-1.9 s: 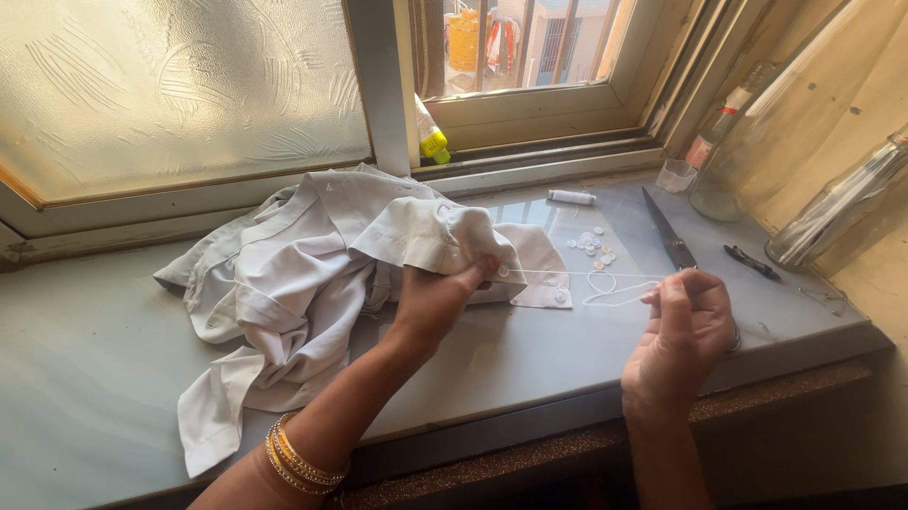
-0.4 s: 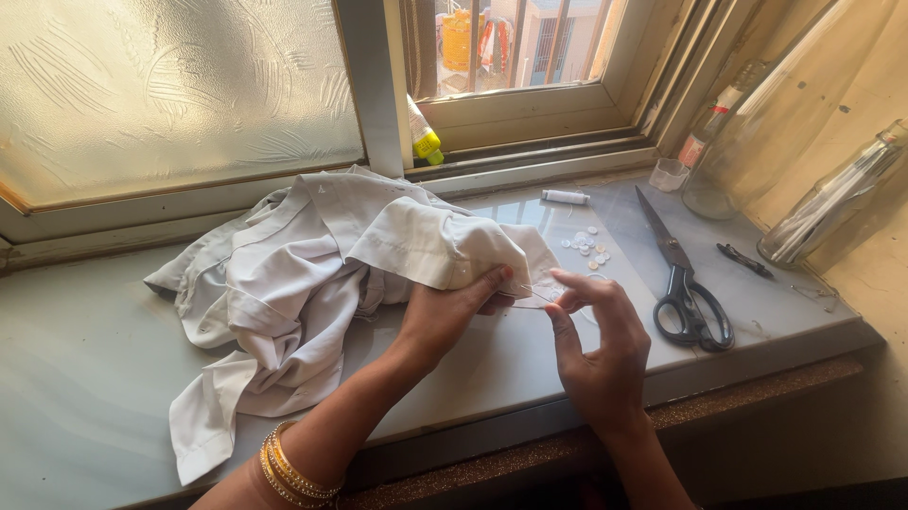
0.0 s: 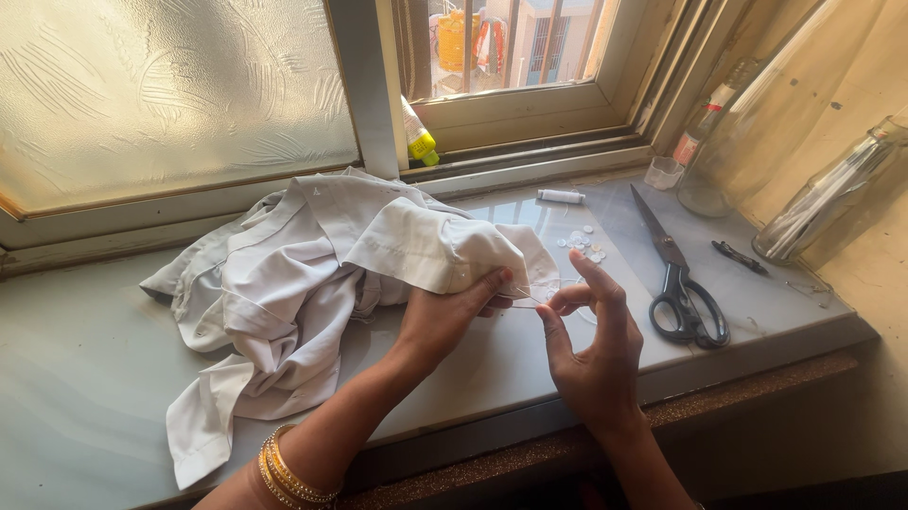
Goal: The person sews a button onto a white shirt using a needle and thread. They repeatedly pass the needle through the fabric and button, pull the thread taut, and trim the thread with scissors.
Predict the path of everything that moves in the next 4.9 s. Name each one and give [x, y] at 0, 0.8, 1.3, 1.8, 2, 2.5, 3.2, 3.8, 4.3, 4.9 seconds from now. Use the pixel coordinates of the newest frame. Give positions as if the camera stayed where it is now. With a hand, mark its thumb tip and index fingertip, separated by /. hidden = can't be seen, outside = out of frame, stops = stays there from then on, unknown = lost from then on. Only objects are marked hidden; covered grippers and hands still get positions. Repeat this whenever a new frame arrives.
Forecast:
needle with white thread: [531, 300] [538, 298] [566, 284] [565, 278] [549, 289] [532, 300] [544, 299] [546, 295] [534, 300] [646, 272]
left hand: [505, 274]/[498, 256] [522, 294]/[524, 287] [508, 270]/[507, 270] [504, 277]/[516, 223] [514, 315]/[533, 249] [526, 318]/[538, 286] [528, 314]/[535, 302] [532, 308]/[534, 301] [531, 312]/[532, 306] [520, 296]/[505, 301]
right hand: [538, 310]/[579, 254] [530, 306]/[558, 258] [557, 289]/[560, 264] [574, 282]/[564, 290] [565, 287]/[550, 304] [541, 299]/[535, 315] [552, 298]/[560, 295] [563, 286]/[566, 275] [538, 308]/[542, 299] [765, 271]/[768, 273]

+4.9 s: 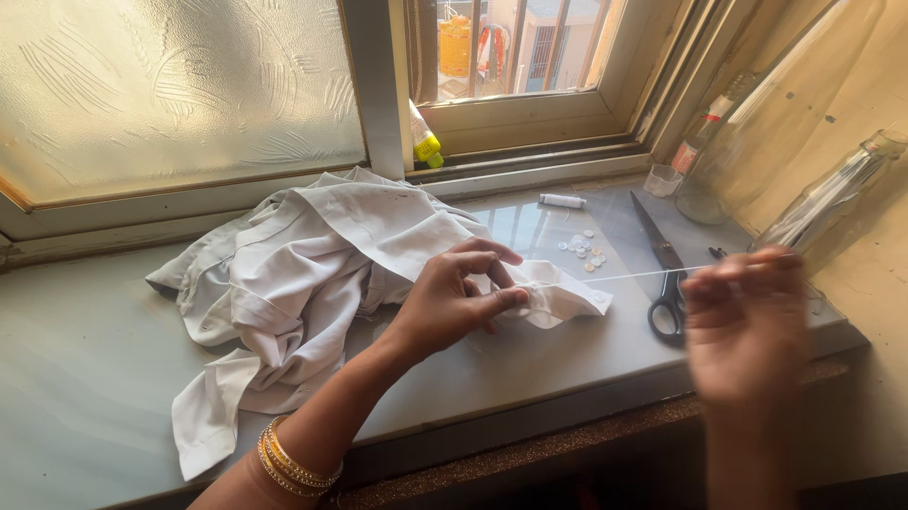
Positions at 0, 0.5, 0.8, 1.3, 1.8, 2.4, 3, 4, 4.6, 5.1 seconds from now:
needle with white thread: [645, 273] [609, 279] [587, 283] [546, 290] [531, 286] [534, 289] [541, 289] [542, 312] [535, 290] [608, 295]
left hand: [524, 294]/[508, 300] [472, 248]/[458, 257] [466, 234]/[461, 242] [512, 277]/[511, 278] [512, 277]/[516, 284] [516, 282]/[519, 287] [523, 294]/[525, 301] [522, 303]/[515, 303] [524, 300]/[522, 298] [508, 282]/[508, 281]

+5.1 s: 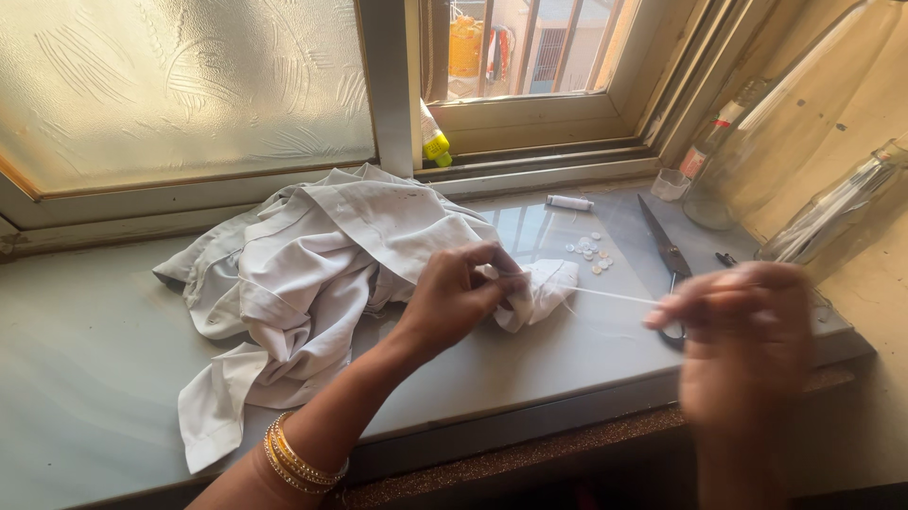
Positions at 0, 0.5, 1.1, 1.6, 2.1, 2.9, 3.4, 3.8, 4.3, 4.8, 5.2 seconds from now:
black-handled scissors: [677, 269] [677, 269] [677, 269] [677, 269] [677, 269] [683, 277] [696, 281] [672, 285] [551, 366] [552, 360] [549, 352]
needle with white thread: [624, 297] [720, 316] [552, 286] [654, 272] [681, 285] [600, 308] stops
left hand: [522, 282]/[521, 281] [512, 268]/[512, 267] [518, 276]/[517, 274] [509, 270]/[508, 269] [499, 262]/[500, 261] [494, 255]/[487, 251] [501, 262]/[498, 261] [490, 243]/[490, 246] [479, 239]/[480, 239] [482, 238]/[483, 240] [493, 248]/[492, 244]
right hand: [738, 297]/[735, 290] outside [556, 290]/[560, 285] [690, 266]/[695, 263] [742, 265]/[745, 264] [672, 313]/[677, 287] [683, 318]/[702, 274] [654, 344]/[687, 285] [565, 459]/[572, 379] [564, 448]/[571, 373] [564, 436]/[567, 363]

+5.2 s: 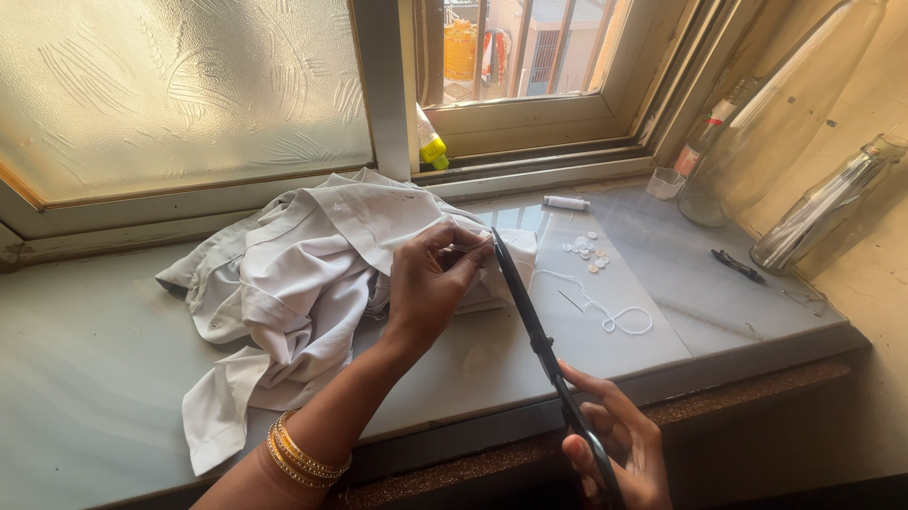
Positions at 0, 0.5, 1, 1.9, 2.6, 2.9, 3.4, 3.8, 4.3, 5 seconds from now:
black-handled scissors: [545, 350] [548, 340] [561, 340] [680, 287] [682, 270] [683, 272] [715, 267] stops
needle with white thread: [596, 307] [596, 307] [596, 307] [596, 307] [596, 307] [596, 307] [596, 307] [596, 307] [596, 307] [548, 308]
left hand: [490, 251]/[489, 247] [503, 257]/[503, 254] [504, 259]/[503, 255] [508, 315]/[489, 314] [487, 301]/[491, 289] [485, 293]/[496, 280] [498, 292]/[505, 272] [512, 301]/[518, 260] [520, 320]/[542, 269] [518, 277]/[518, 271]
right hand: [561, 434]/[564, 363] [568, 419]/[562, 356] [575, 415]/[572, 356] [663, 322]/[692, 279] [681, 314]/[691, 279] [679, 314]/[689, 280] [550, 301]/[545, 286] [529, 301]/[519, 293] [549, 294]/[551, 286] [571, 283]/[573, 268]

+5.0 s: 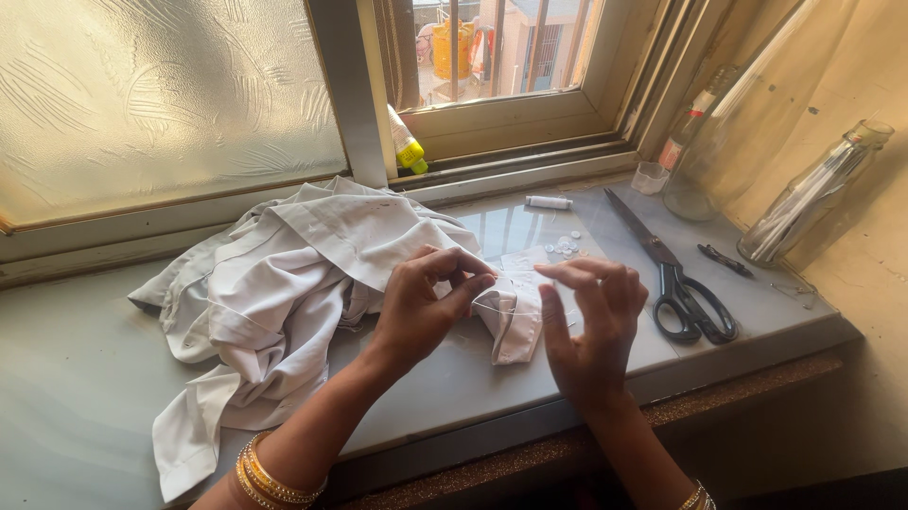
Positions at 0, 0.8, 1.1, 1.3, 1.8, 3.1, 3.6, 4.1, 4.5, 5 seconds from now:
needle with white thread: [525, 312] [521, 297] [515, 300] [517, 308] [523, 314] [560, 321] [581, 320] [562, 324] [574, 307] [527, 293]
left hand: [490, 282]/[490, 276] [512, 306]/[511, 307] [509, 306]/[506, 305] [508, 311]/[503, 309] [498, 298]/[498, 296] [478, 277]/[474, 272] [471, 272]/[480, 282] [474, 270]/[484, 276] [479, 270]/[485, 264] [509, 326]/[507, 245]
right hand: [542, 286]/[543, 271] [530, 302]/[521, 287] [517, 302]/[514, 287] [507, 312]/[521, 309] [503, 325]/[540, 327] [528, 312]/[538, 289] [603, 269]/[602, 261] [556, 345]/[564, 332] [562, 307]/[572, 305] [544, 271]/[528, 238]

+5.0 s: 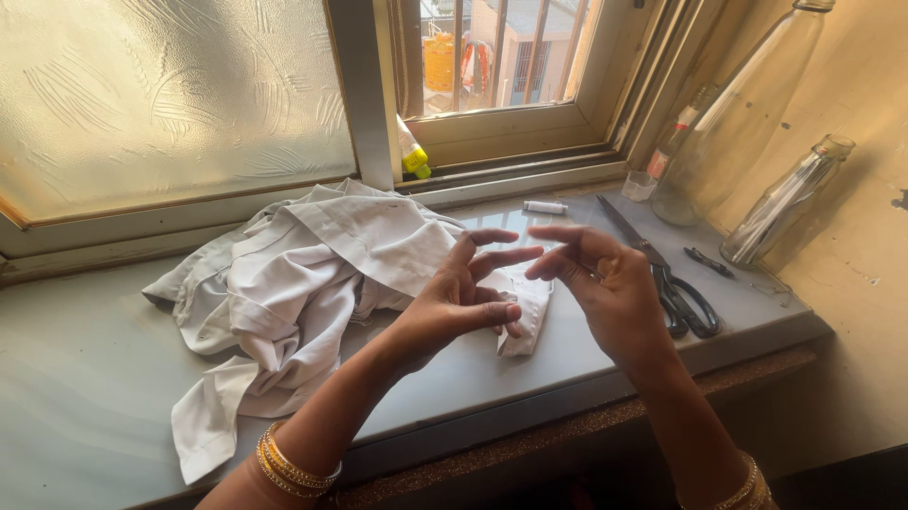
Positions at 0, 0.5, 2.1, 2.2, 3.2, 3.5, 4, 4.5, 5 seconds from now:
needle with white thread: [532, 283] [532, 265] [676, 316] [674, 350] stops
left hand: [517, 311]/[514, 239] [502, 292]/[509, 290] [477, 317]/[471, 282] [474, 293]/[474, 283] [457, 255]/[443, 251] [462, 277]/[476, 242] [483, 266]/[470, 228] [487, 264]/[472, 234] [451, 249]/[446, 248]
right hand: [548, 264]/[533, 233] [604, 221]/[597, 222] [884, 211]/[865, 207] [738, 210]/[720, 209] [562, 253]/[562, 239] [543, 256]/[545, 252] [506, 280]/[505, 264] [554, 244]/[568, 244] [568, 269]/[558, 261]

